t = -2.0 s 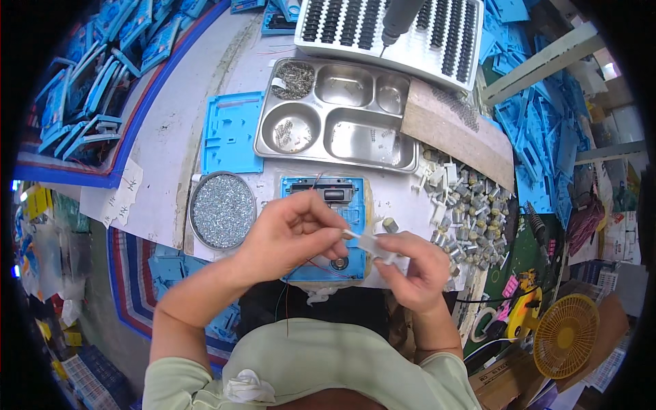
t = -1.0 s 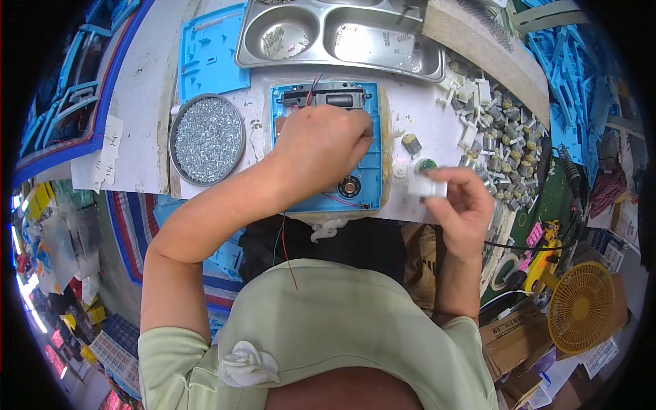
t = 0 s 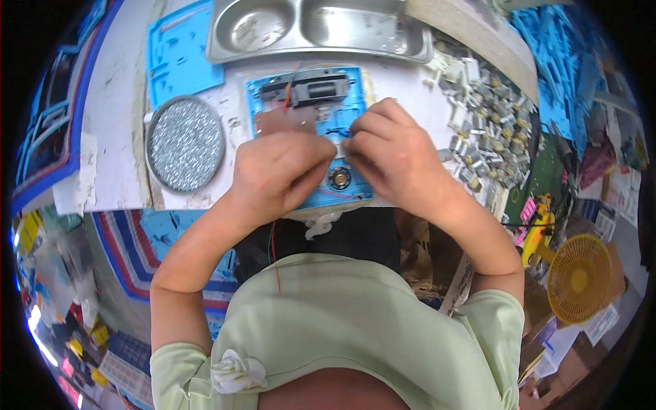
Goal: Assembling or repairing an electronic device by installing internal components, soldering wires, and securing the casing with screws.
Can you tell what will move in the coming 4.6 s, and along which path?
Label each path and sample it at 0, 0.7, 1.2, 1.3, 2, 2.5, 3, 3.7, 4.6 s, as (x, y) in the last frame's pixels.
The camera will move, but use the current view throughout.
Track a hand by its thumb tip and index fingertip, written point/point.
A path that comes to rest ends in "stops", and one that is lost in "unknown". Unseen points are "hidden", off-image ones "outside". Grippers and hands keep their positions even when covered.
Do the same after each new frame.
small silver motor: hidden (484, 111) (451, 172) (463, 182) (488, 153) (429, 149) (396, 177) (363, 190) (404, 154)
left hand: (323, 164)/(330, 152) (360, 166)/(368, 135) (442, 183)/(434, 168) (465, 169)/(449, 159) (520, 17)/(511, 12) (363, 153)/(375, 142) (348, 197)/(345, 171) (333, 191)/(335, 184) (343, 145)/(346, 126)
right hand: (356, 159)/(349, 143) (471, 121)/(480, 110) (445, 191)/(449, 176) (453, 194)/(460, 177) (476, 170)/(477, 127) (434, 159)/(425, 136) (394, 189)/(394, 143) (368, 193)/(365, 166) (396, 164)/(408, 147)

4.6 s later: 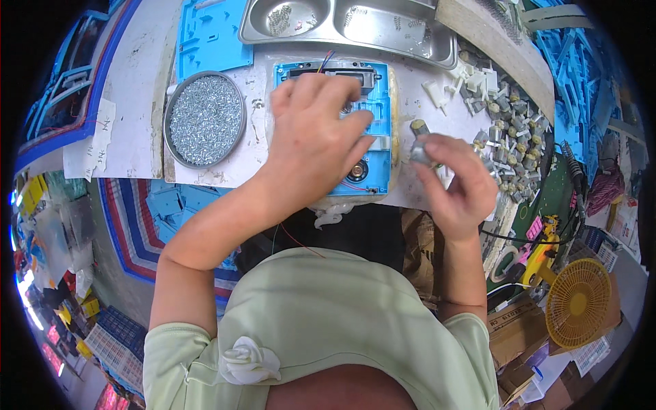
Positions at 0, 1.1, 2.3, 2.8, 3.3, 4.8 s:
small silver motor: (422, 152) (373, 119) stops
black soldering iron: (576, 174) (576, 174) (576, 174) (576, 174) (576, 174) (452, 191)
yellow and blue wire pair: hidden hidden (351, 110) (365, 104) (375, 107) hidden
left hand: (362, 138)/(368, 120) (325, 120)/(327, 104) (322, 116)/(321, 106) (329, 142)/(334, 104) (363, 110)/(364, 101) (358, 132)/(361, 119)
right hand: (413, 162)/(426, 146) (387, 120)/(384, 96) (356, 111)/(353, 101) (376, 113)/(379, 103) (378, 118)/(382, 111) (435, 203)/(455, 184)

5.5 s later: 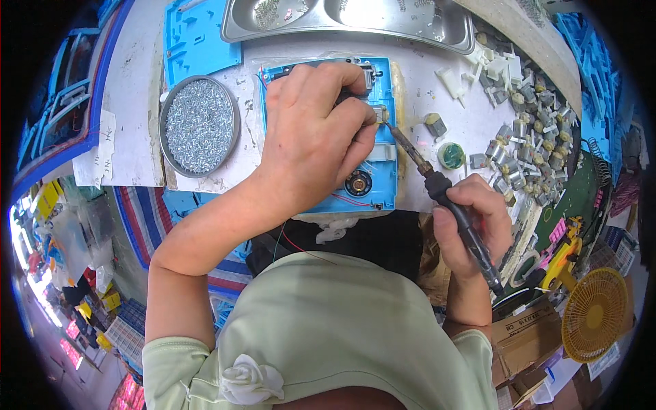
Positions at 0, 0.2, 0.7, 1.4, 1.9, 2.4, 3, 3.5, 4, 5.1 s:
black soldering iron: (449, 202) (447, 207) (459, 206) (456, 193) (451, 191) (453, 193) (457, 199) (451, 193) (457, 196) (473, 188)
left hand: (361, 130)/(364, 116) (363, 129)/(361, 121) (360, 129)/(366, 115) (361, 117)/(366, 106) (362, 118)/(364, 107) (362, 119)/(367, 107) (362, 118)/(364, 107) (362, 118)/(364, 107) (362, 118)/(364, 107) (324, 114)/(321, 94)
right hand: (429, 207)/(453, 189) (429, 214)/(454, 196) (439, 211)/(464, 196) (431, 198)/(457, 182) (429, 194)/(454, 180) (429, 196)/(454, 182) (435, 198)/(458, 184) (428, 190)/(449, 180) (435, 192)/(456, 180) (450, 191)/(476, 180)

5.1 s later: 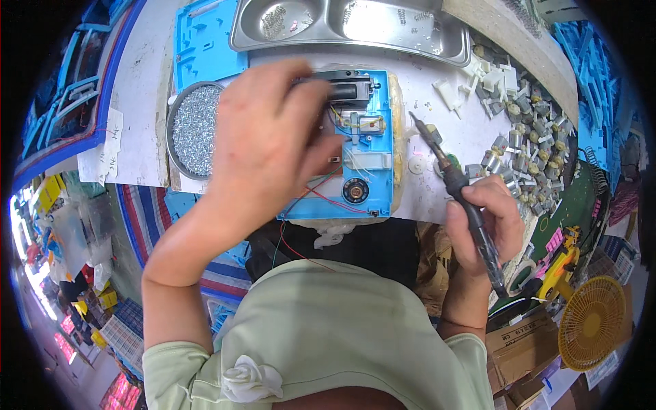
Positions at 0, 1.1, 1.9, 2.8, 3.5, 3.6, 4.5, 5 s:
black soldering iron: (463, 195) (368, 74) (380, 74) (450, 150) (414, 180) (413, 178) (414, 175) (414, 168)
left hand: (324, 123)/(322, 104) (328, 122)/(331, 116) (333, 121)/(335, 118) (323, 118)/(311, 117) stops
right hand: (445, 200)/(470, 189) (339, 110)/(346, 42) (348, 110)/(364, 43) (422, 163)/(457, 131) (397, 184)/(407, 166) (396, 181)/(405, 164) (400, 177)/(401, 161) (400, 174)/(400, 154)

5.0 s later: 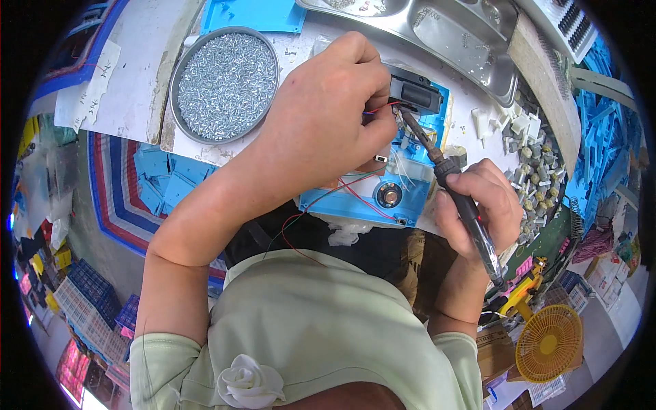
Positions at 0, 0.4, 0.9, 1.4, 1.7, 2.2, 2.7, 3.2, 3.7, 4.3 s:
black soldering iron: (457, 189) (467, 196) (488, 224) (518, 240) (574, 246) (555, 245) (467, 226) (501, 254) (493, 243) (499, 244)
red and blue wire pair: (385, 106) (386, 106) (386, 104) (370, 101) stops
left hand: (380, 108)/(368, 103) (378, 109)/(368, 102) (377, 108)/(365, 104) (381, 175)/(404, 167) (392, 163)/(399, 154) (376, 170)/(390, 162) (367, 171)/(382, 164) stops
right hand: (437, 188)/(454, 175) (444, 190)/(462, 174) (452, 202)/(474, 186) (482, 223)/(508, 215) (439, 195)/(493, 159) (454, 209)/(508, 185) (376, 195)/(411, 180) (477, 250)/(484, 230) (456, 235)/(462, 219) (473, 240)/(481, 224)

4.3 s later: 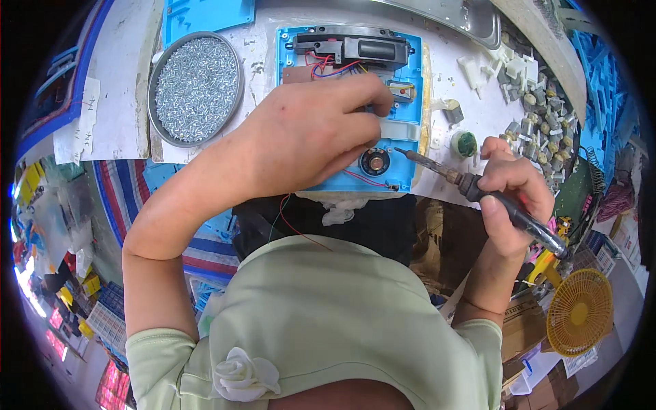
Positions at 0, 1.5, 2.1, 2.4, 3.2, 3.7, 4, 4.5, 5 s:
black soldering iron: (485, 195) (537, 236) (606, 240) (612, 209) stops
yellow and blue wire pair: (362, 69) (362, 69) (362, 69) (362, 69) hidden hidden (391, 82) (399, 81) (389, 74)
left hand: (353, 143)/(360, 136) (356, 149)/(362, 142) (348, 148)/(358, 138) (332, 145)/(359, 126) (365, 114)/(389, 88) (369, 115)/(390, 92) (365, 114)/(388, 92) (366, 117)/(381, 101) (366, 113)/(388, 88)
right hand: (479, 202)/(487, 182) (513, 234)/(523, 212) (602, 217)/(603, 216) (534, 179)/(542, 161) (406, 92)/(432, 94) (418, 96)/(433, 98) (424, 98)/(433, 100) (406, 106)/(427, 101) (412, 88)/(427, 91)

